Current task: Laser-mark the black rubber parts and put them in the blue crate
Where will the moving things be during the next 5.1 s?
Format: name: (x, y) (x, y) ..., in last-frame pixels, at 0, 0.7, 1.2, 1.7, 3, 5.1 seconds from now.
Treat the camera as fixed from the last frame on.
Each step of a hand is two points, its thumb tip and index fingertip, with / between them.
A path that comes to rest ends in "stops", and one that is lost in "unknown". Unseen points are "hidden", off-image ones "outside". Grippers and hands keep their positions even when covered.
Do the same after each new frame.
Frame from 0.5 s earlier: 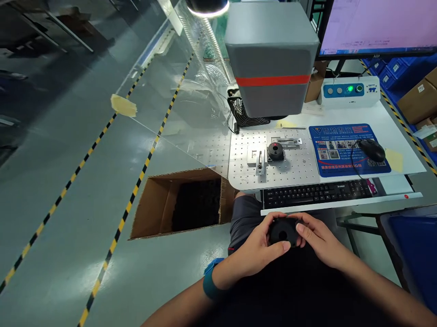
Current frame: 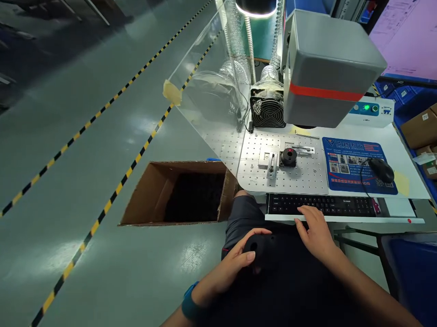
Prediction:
black round rubber part: (289, 158) (289, 158) (289, 158) (289, 158) (289, 158) (428, 250)
black round rubber part: (260, 250) (263, 248) (263, 248) (263, 247) (285, 245) hidden
left hand: (258, 251)/(270, 235) (259, 248)/(272, 235) (260, 249)/(274, 236) (264, 250)/(272, 233) (286, 245)/(288, 234) unknown
right hand: (298, 220)/(296, 210) (298, 227)/(294, 214) (297, 226)/(293, 213) (300, 214)/(299, 202) (288, 243)/(283, 229) (436, 264)/(429, 252)

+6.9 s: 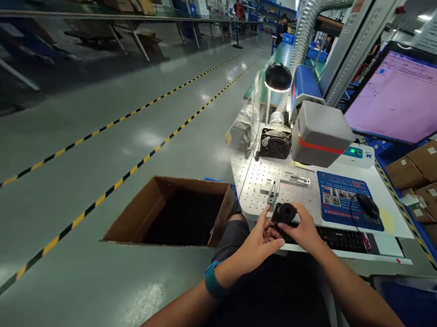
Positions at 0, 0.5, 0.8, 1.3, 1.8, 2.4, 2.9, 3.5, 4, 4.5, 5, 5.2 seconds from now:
black round rubber part: (284, 214) (290, 186) (290, 186) (288, 186) (288, 187) (288, 186) (288, 186) (289, 186) (289, 185) (290, 186) (295, 190) (295, 210)
left hand: (284, 241)/(272, 206) (241, 266)/(244, 254) (242, 255)/(242, 251) (240, 250)/(239, 249) (241, 249)/(240, 249) (237, 247)/(239, 248) (252, 250)/(252, 251) (282, 204)/(287, 186) (282, 202)/(288, 185) (286, 198)/(286, 186) (292, 193)/(285, 188) (297, 208)/(293, 205)
right hand: (283, 222)/(288, 205) (289, 192)/(292, 181) (289, 192)/(291, 181) (290, 194)/(295, 184) (289, 192)/(291, 187) (289, 192)/(291, 187) (291, 196)/(297, 184) (290, 197)/(289, 186) (292, 195)/(290, 185) (290, 195)/(294, 182) (290, 195)/(297, 185) (295, 218)/(302, 203)

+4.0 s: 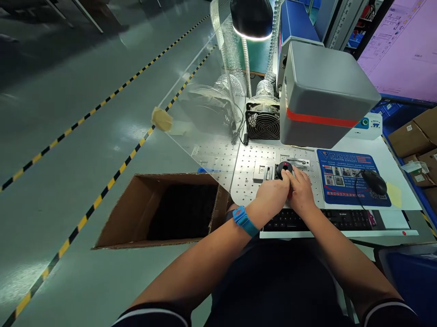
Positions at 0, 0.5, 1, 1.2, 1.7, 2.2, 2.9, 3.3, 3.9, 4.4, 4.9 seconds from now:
black round rubber part: (285, 171) (286, 172) (291, 177) (293, 203) (304, 246) (297, 261) (296, 276) (294, 277) (296, 277) (296, 280) (296, 281)
left hand: (278, 191)/(283, 172) (282, 187)/(281, 173) (288, 182)/(280, 176) (295, 202)/(291, 196) (309, 255)/(299, 234) (308, 281)/(303, 245) (302, 299)/(302, 266) (305, 303)/(303, 267) (308, 304)/(303, 268) (306, 307)/(304, 272) (306, 307)/(305, 273)
right hand: (289, 182)/(285, 171) (287, 182)/(290, 167) (286, 183)/(293, 171) (293, 211)/(301, 193) (308, 255)/(307, 248) (304, 267)/(301, 255) (310, 289)/(312, 290) (309, 285)/(305, 295) (306, 277)/(310, 291) (307, 284)/(313, 299) (307, 287)/(311, 302)

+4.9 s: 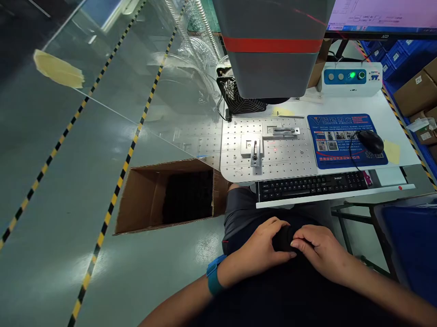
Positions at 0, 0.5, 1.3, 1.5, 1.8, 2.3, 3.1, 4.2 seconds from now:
black round rubber part: (284, 239) (286, 245) (282, 237) (284, 236) (294, 229) (312, 226) (305, 228) (307, 220)
left hand: (295, 258)/(294, 232) (295, 262)/(297, 239) (293, 255)/(292, 228) (293, 256)/(291, 225) (303, 248)/(302, 216) (320, 246)/(318, 216) (315, 249)/(310, 219) (315, 239)/(312, 206)
right hand: (294, 242)/(299, 253) (293, 255)/(302, 264) (292, 236)/(294, 228) (291, 239)/(293, 224) (304, 230)/(298, 213) (328, 238)/(317, 234) (317, 234)/(322, 246) (322, 217)/(310, 209)

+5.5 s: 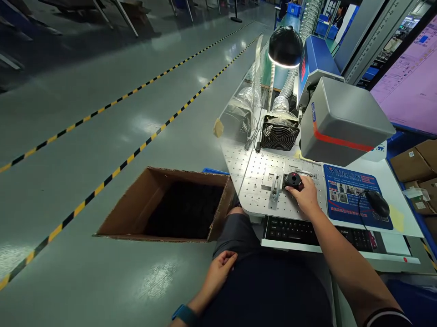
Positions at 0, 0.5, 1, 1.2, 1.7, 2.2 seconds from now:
right hand: (289, 186)/(293, 178) (289, 187)/(297, 175) (307, 210)/(310, 202) (310, 231)/(309, 223) (307, 245)/(303, 235) (306, 245)/(300, 236)

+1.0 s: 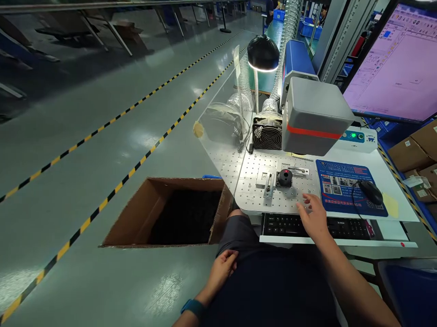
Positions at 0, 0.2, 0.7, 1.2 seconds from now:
right hand: (300, 204)/(302, 196) (303, 224)/(303, 216) (302, 237)/(298, 228) (302, 238)/(295, 229)

